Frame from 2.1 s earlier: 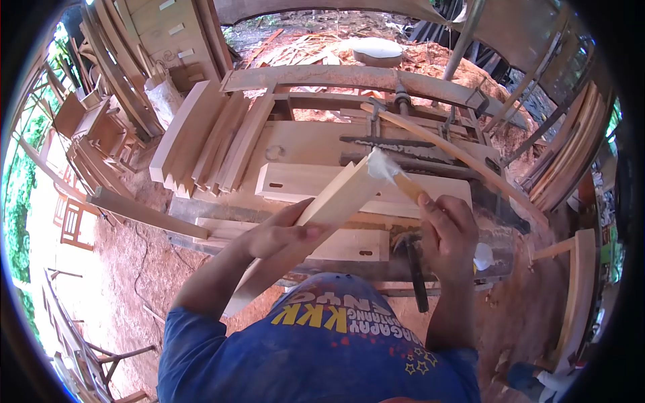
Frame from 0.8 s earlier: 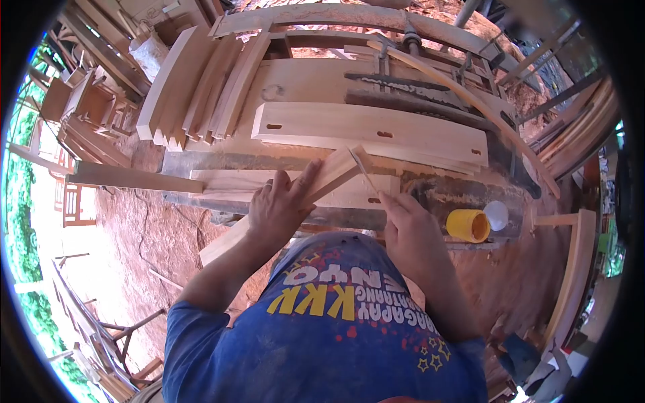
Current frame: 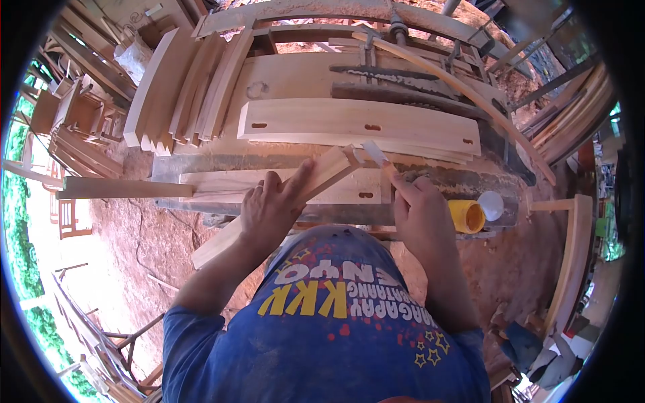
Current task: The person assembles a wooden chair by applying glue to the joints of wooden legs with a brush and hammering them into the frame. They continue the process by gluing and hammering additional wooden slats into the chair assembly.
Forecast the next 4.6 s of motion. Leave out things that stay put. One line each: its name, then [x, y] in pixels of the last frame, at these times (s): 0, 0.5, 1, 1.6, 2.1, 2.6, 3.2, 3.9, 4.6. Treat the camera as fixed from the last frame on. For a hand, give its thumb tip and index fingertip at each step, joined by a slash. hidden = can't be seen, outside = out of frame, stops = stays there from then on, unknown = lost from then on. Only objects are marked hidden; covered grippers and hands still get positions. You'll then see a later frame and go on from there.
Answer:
tapered wooden slat: [282, 201] [281, 206] [300, 170] [127, 191] [158, 198] [149, 204] [152, 200] [165, 180] [167, 160]
glue brush with wooden handle: [391, 173] [376, 183] [447, 180] [470, 225] [481, 252] stops
claw hammer: [428, 242] [428, 242] [428, 242] [428, 242] [373, 260] [389, 243] [393, 236] [392, 241] [225, 355]
left hand: [300, 208]/[309, 162] [299, 213]/[312, 170] [282, 199]/[290, 148] [154, 213]/[127, 134] [113, 207]/[133, 164] [143, 201]/[150, 176] [163, 196]/[163, 179] [178, 168]/[158, 144] [168, 137]/[157, 124]
right hand: [400, 198]/[395, 178] [387, 211]/[383, 191] [450, 203]/[451, 178] [491, 226]/[491, 216] [403, 214]/[406, 196] [410, 214]/[420, 195] [414, 207]/[420, 193] [419, 186]/[427, 166] [362, 173]/[359, 157]

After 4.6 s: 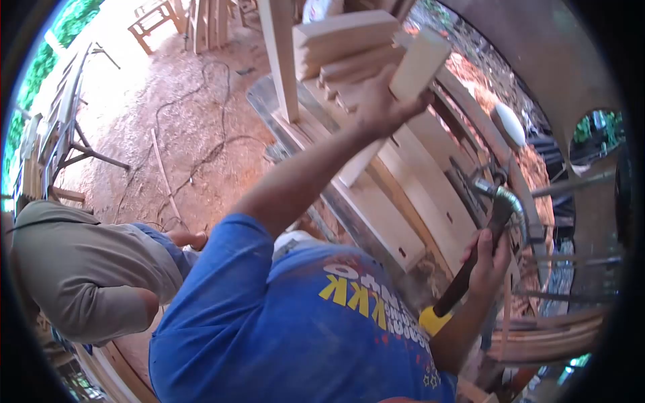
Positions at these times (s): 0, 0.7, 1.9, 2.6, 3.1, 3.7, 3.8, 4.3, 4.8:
claw hammer: [482, 247] [486, 252] [491, 229] [554, 196] [556, 183] [568, 68] [520, 63] [515, 70] [521, 63]
left hand: [431, 100]/[415, 79] [442, 112]/[423, 92] [434, 110]/[413, 90] [430, 118]/[417, 92] [433, 115]/[420, 93] [418, 115]/[406, 87] [418, 115]/[408, 89] [420, 122]/[410, 96] [419, 121]/[410, 97]
right hand: [488, 230]/[484, 223] [489, 236]/[486, 230] [490, 213]/[487, 211] [551, 182]/[552, 155] [564, 149]/[557, 128] [558, 50]/[545, 50] [527, 55]/[516, 27] [502, 63]/[502, 64] [515, 45]/[519, 24]

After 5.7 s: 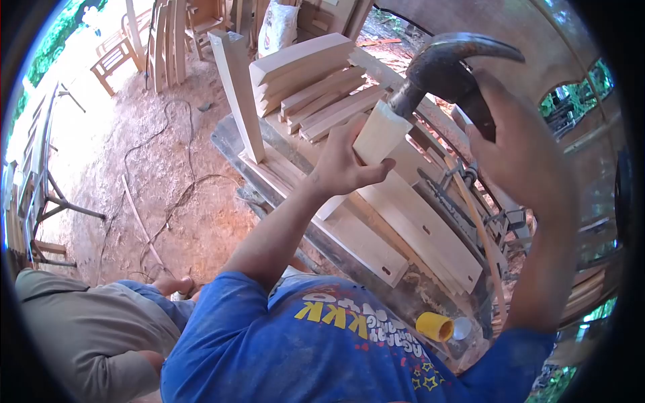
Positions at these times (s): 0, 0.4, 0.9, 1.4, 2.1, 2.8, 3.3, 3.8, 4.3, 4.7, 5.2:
tapered wooden slat: [368, 154] [366, 154] [367, 157] [364, 158] [360, 160] [360, 159] [362, 161] [361, 163] [353, 166] [353, 162] [354, 173]
claw hammer: [474, 101] [528, 160] [520, 158] [525, 150] [480, 104] [511, 123] [535, 194] [523, 173] [454, 245] [403, 306] [398, 310]
left hand: [389, 166]/[385, 138] [388, 166]/[387, 136] [386, 168]/[383, 140] [385, 169]/[382, 139] [383, 169]/[379, 143] [381, 170]/[377, 144] [382, 171]/[375, 149] [383, 173]/[377, 147] [377, 174]/[376, 135] [375, 178]/[366, 146] [368, 389]/[419, 355]
right hand: [468, 113]/[467, 69] [493, 78]/[498, 47] [481, 114]/[483, 78] [490, 107]/[493, 62] [483, 123]/[486, 73] [495, 130]/[501, 92] [504, 124]/[509, 86] [475, 137]/[481, 98] [450, 229]/[457, 223] [395, 305]/[408, 291] [403, 293]/[411, 295]

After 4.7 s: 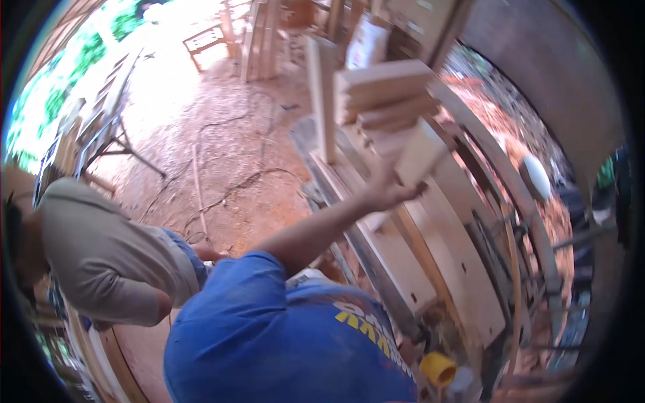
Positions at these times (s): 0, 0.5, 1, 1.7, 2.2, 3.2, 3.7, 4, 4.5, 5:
tapered wooden slat: [408, 171] [406, 187] stops
tapered wooden slat: [397, 141] [397, 141] [397, 141] [415, 135] [400, 127] [396, 147] [355, 160] [269, 172] [215, 274] [182, 293]
left hand: [424, 190]/[423, 161] [350, 358]/[413, 346] [325, 300]/[357, 290] [380, 159]/[375, 159] [373, 157]/[368, 154] [376, 180]/[375, 178] [307, 231]/[309, 204] [276, 278]/[270, 239] [215, 269]/[239, 276] [176, 297]/[195, 314]
right hand: [411, 334]/[427, 324] [423, 326]/[430, 331] [418, 334]/[433, 329] [352, 352]/[365, 358] [357, 339]/[362, 341] [378, 270]/[381, 273] [361, 303]/[362, 302] [353, 311]/[355, 306] [241, 337]/[220, 310] [225, 285]/[202, 273]

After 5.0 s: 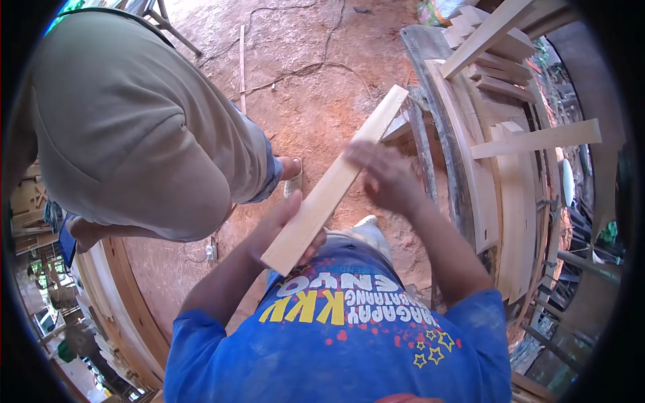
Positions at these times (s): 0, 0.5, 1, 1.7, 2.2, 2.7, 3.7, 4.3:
tapered wooden slat: [335, 183] [336, 197] [343, 214] [388, 202] [400, 190] [457, 168] [454, 211] [493, 261]
left hand: [291, 189]/[328, 218] [280, 237]/[309, 241] [280, 251]/[317, 256] [314, 252]/[307, 227] [407, 240]/[405, 188] [287, 231]/[265, 199] [361, 235]/[362, 213] [421, 273]/[424, 246]
right hand: [368, 177]/[346, 155] [379, 192]/[365, 161] [464, 154]/[445, 151] [502, 154]/[470, 127] [543, 156]/[501, 107] [568, 177]/[541, 131] [457, 220]/[509, 203] [499, 252]/[501, 244]

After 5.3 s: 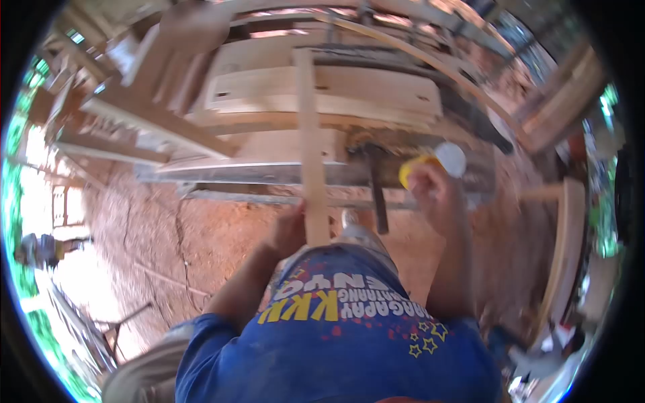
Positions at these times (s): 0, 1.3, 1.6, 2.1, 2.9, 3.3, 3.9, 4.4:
glue brush with wooden handle: hidden [452, 178] [450, 176] [465, 182] [493, 194] [447, 195] [422, 198] [440, 215]
tapered wooden slat: [310, 151] [326, 141] [328, 142] [324, 141] [337, 137] [329, 130] [338, 125] [358, 121]
left hand: [299, 198]/[328, 211] [311, 181]/[341, 187] [312, 180]/[341, 187] [305, 179]/[338, 179] [318, 161]/[354, 165] [313, 142]/[349, 146] [337, 140]/[363, 144] [373, 139]/[389, 146]
right hand: [415, 180]/[417, 168] [458, 184]/[457, 184] [456, 181]/[455, 180] [457, 169]/[457, 169] [525, 225]/[520, 220] [467, 217]/[463, 207] [461, 229]/[453, 213] [478, 255]/[473, 236]

